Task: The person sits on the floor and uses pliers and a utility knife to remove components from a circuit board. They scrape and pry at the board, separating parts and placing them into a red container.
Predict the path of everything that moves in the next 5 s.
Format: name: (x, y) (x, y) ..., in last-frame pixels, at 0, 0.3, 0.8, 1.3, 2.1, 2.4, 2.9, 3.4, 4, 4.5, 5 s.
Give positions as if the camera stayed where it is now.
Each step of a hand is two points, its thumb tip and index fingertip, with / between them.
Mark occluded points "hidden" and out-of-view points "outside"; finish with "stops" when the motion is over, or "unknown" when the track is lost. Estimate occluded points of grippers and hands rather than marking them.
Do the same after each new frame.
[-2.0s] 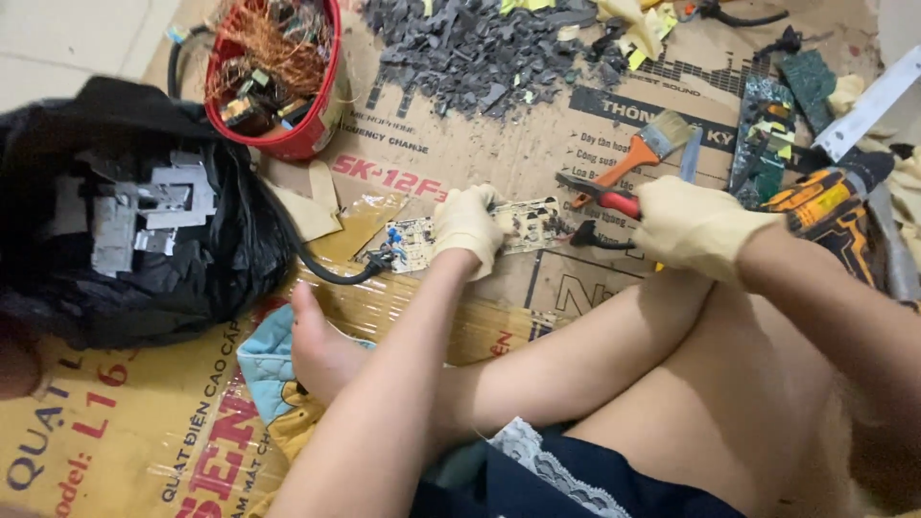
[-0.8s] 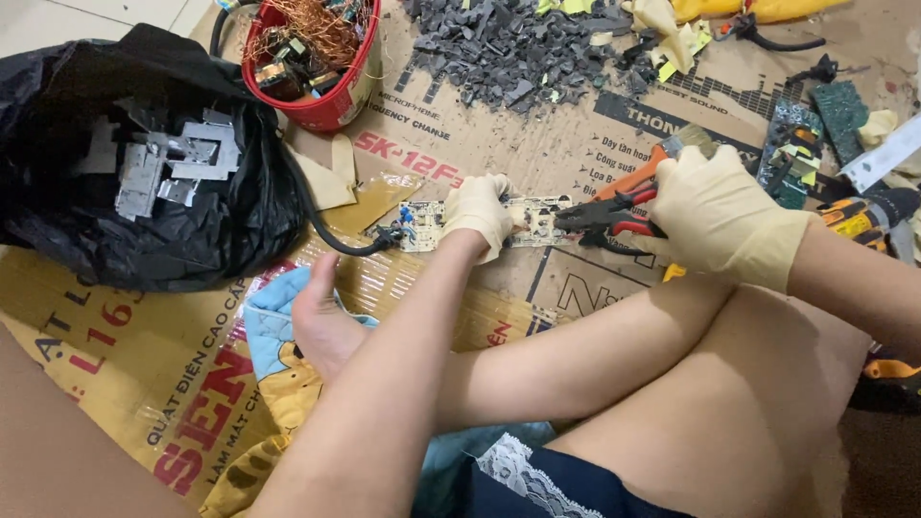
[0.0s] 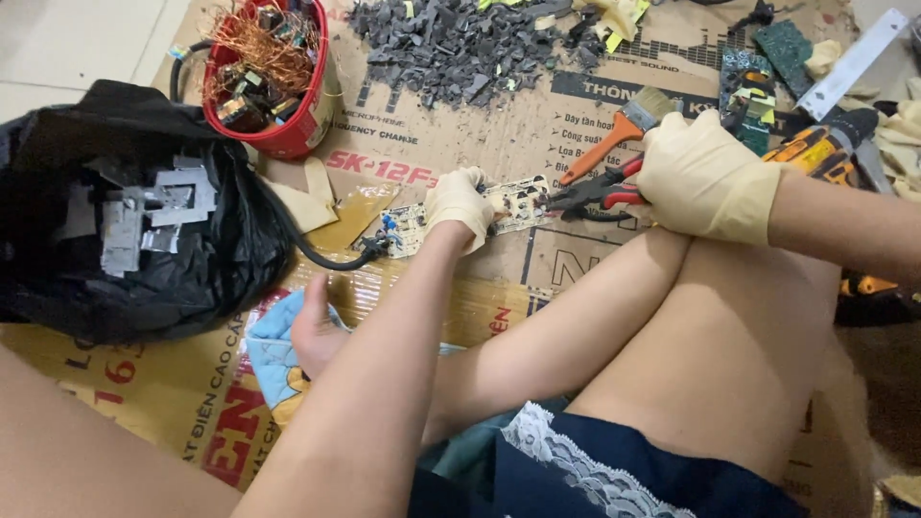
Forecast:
red and black pliers: (616, 187) (601, 191) (595, 200) (603, 192) (582, 226) (571, 218) (535, 247) (608, 180) (552, 205) (476, 247) (550, 204)
left hand: (499, 221)/(484, 191) (497, 199)/(499, 193) (496, 197)/(498, 193) (486, 206)/(492, 193) (487, 199)/(490, 193) (490, 202)/(493, 197) (491, 204)/(493, 198) (492, 203)/(493, 197) (487, 195)/(488, 190) stops
right hand: (634, 206)/(666, 186) (631, 202)/(655, 176) (639, 207)/(652, 196) (662, 215)/(672, 207) (614, 241)/(639, 237) (627, 233)/(642, 222) (578, 274)/(592, 270) (645, 211)/(657, 222) (604, 245)/(614, 213) (517, 276)/(541, 271) (584, 229)/(609, 251)

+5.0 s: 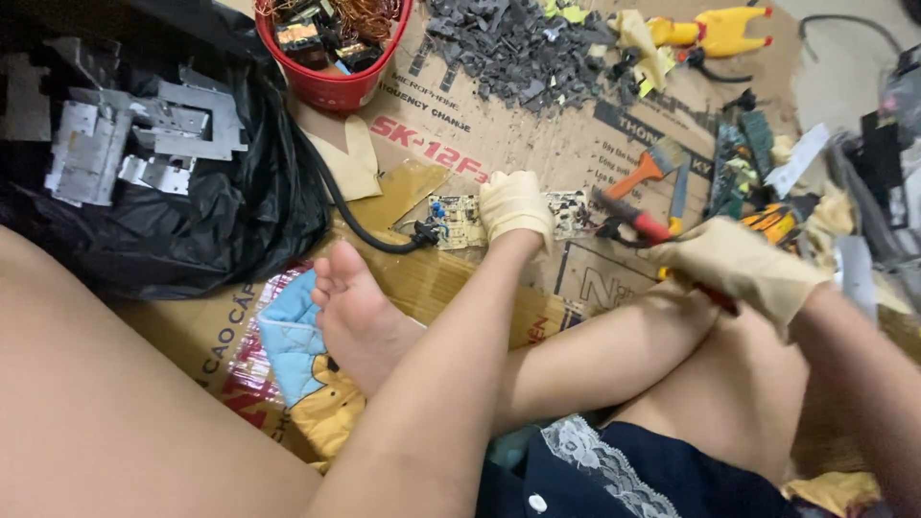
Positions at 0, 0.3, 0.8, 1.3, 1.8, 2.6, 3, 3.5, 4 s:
red and black pliers: (655, 230) (677, 186) (684, 178) stops
left hand: (549, 201)/(545, 196) (544, 207)/(537, 204) (538, 214)/(531, 200) (539, 215)/(534, 200) (538, 217)/(530, 201) (544, 212)/(534, 201) (540, 214)/(532, 202) (533, 219)/(528, 212) (530, 221)/(523, 206)
right hand: (652, 258)/(663, 282) (644, 223)/(653, 214) (572, 226)/(574, 214) (560, 212)/(575, 213) (576, 231)/(578, 209) (573, 231)/(576, 218) (620, 214)/(682, 138) (588, 241)/(583, 216) (581, 234)/(574, 221)

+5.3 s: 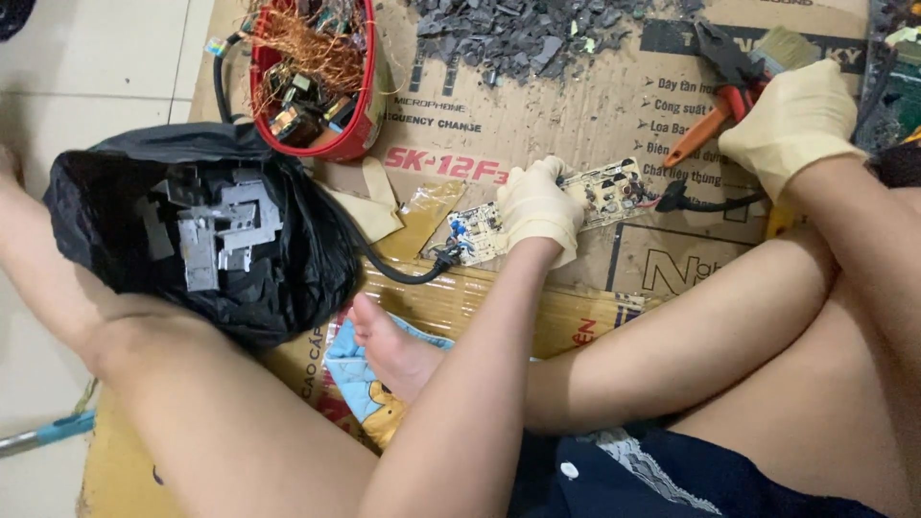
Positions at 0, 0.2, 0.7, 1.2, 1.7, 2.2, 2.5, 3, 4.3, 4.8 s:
red and black pliers: (748, 91) (749, 84) (719, 206) (710, 196) (703, 205) (712, 187) (675, 168) (657, 198) (686, 196) (691, 201)
right hand: (741, 122)/(801, 95) (750, 98)/(777, 95) (744, 237)/(771, 217) (749, 232)/(775, 207) (740, 233)/(761, 227) (764, 201)/(774, 179) (728, 151)/(715, 128) (681, 211)/(728, 199) (704, 230)/(741, 194) (708, 227)/(724, 222)

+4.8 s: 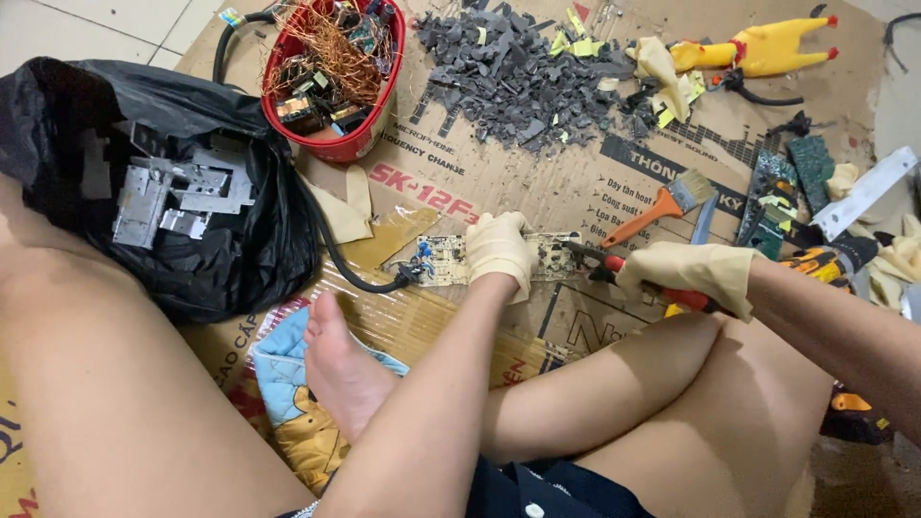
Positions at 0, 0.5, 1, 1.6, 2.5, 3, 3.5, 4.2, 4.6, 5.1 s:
red and black pliers: (633, 273) (652, 268) (640, 280) (641, 276) (621, 286) (623, 281) (665, 271) (637, 280) (666, 254) (666, 257)
right hand: (631, 301)/(640, 301) (637, 278)/(643, 287) (654, 310)/(668, 283) (661, 304)/(682, 301) (617, 326)/(638, 314) (609, 292)/(622, 296) (675, 308)/(670, 293) (669, 298)/(658, 264) (687, 289)/(665, 248) (678, 299)/(669, 242)

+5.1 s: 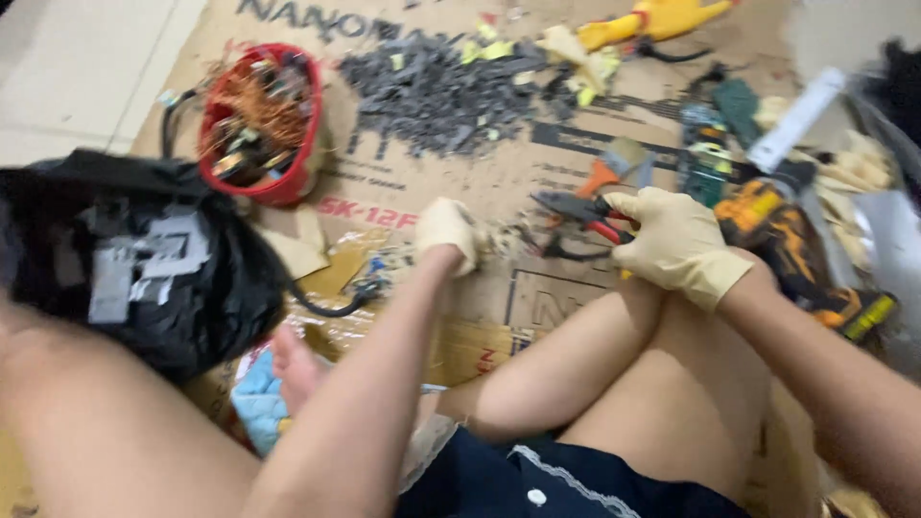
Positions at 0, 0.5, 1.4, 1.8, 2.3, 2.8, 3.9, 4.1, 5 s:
red and black pliers: (604, 219) (722, 225) (565, 242) (557, 189) (574, 147) (557, 200) (542, 212) (544, 197) (540, 212)
cream circuit board with black cables: (449, 253) (384, 41) (462, 217) (462, 218) (459, 219) (465, 220) (458, 223) stops
left hand: (478, 230)/(480, 228) (426, 2)/(422, 4) (476, 226)/(428, 170) (464, 256)/(427, 196) (463, 255)/(427, 199) (463, 251)/(433, 203) (462, 255)/(429, 198) (461, 255)/(428, 199) (461, 252)/(432, 213)
right hand: (624, 254)/(605, 204) (697, 269)/(712, 245) (545, 264)/(551, 263) (541, 222)/(541, 221) (547, 185)/(547, 202) (550, 228)/(548, 243) (545, 241)/(546, 252) (543, 246)/(544, 254) (545, 232)/(546, 248)

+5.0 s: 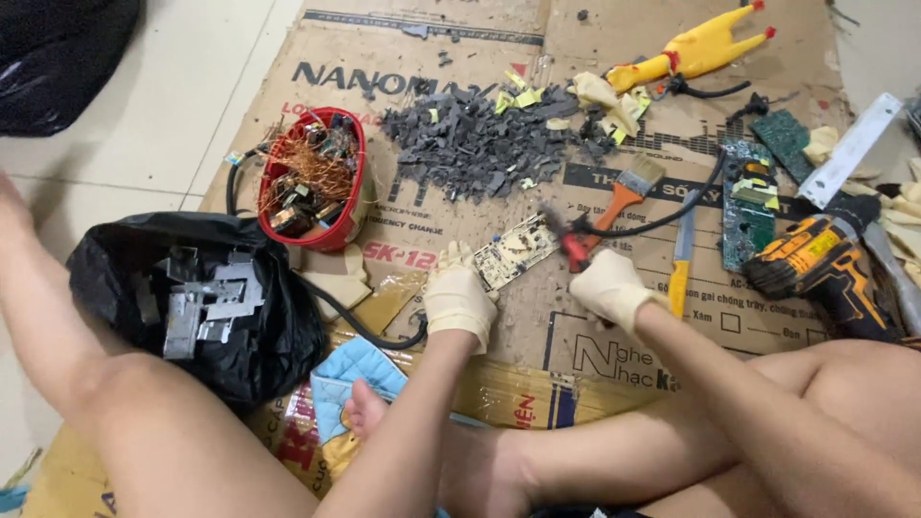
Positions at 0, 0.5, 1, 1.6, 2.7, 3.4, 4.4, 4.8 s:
red and black pliers: (574, 249) (562, 229) (575, 186) (557, 233) (569, 232) (659, 282) (667, 255) (667, 255)
left hand: (495, 291)/(467, 255) (501, 298)/(467, 250) (498, 301)/(466, 253) (501, 299)/(466, 252) (489, 301)/(462, 249) (506, 273)/(472, 229) (511, 269)/(482, 222) (506, 265)/(479, 222)
right hand: (580, 269)/(582, 284) (551, 265)/(560, 278) (560, 221)/(566, 239) (567, 234)/(575, 258) (576, 239)/(593, 264) (659, 223)/(671, 236) (531, 239)/(531, 232) (602, 220)/(596, 212)

